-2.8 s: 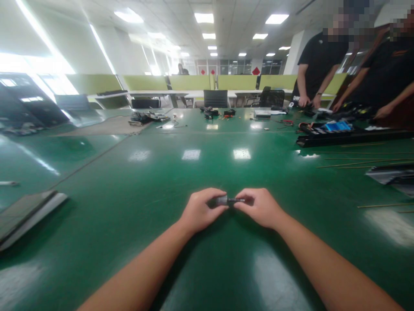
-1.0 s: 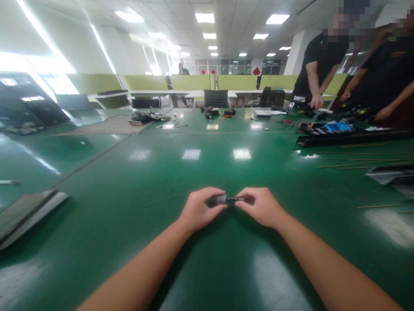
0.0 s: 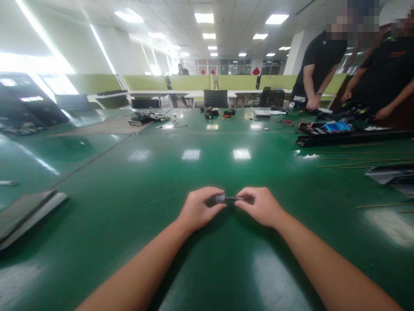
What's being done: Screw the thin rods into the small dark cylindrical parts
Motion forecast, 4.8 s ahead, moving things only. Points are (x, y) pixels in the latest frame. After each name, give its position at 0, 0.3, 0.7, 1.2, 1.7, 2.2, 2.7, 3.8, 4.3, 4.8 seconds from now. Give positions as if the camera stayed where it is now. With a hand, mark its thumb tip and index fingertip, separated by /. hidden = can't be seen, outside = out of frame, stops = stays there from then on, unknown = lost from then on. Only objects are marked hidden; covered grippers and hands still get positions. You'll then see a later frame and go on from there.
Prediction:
small dark cylindrical part with thin rod: (223, 199) (223, 198) (222, 197) (222, 197) (221, 197) (221, 197) (222, 198) (178, 180) (128, 210) (10, 283)
left hand: (224, 205)/(224, 195) (224, 204)/(224, 194) (223, 204)/(224, 194) (223, 204)/(223, 193) (223, 204)/(223, 193) (222, 203)/(223, 194) (222, 203)/(223, 194) (185, 182)/(183, 179) unknown

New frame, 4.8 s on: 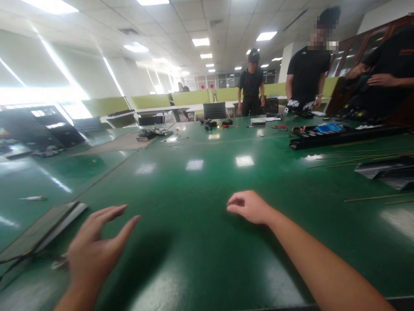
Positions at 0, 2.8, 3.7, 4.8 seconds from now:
small dark cylindrical part with thin rod: hidden (121, 212) (217, 205) (219, 205)
right hand: (228, 208)/(228, 208) (229, 211)/(228, 211) (229, 212)/(225, 195) (228, 210)/(223, 200)

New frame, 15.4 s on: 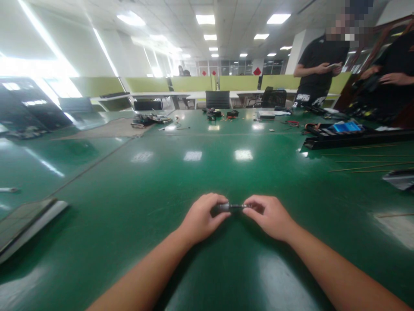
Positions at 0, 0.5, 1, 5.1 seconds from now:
right hand: (245, 210)/(243, 210) (246, 209)/(244, 209) (246, 209)/(244, 210) (243, 239)/(233, 225)

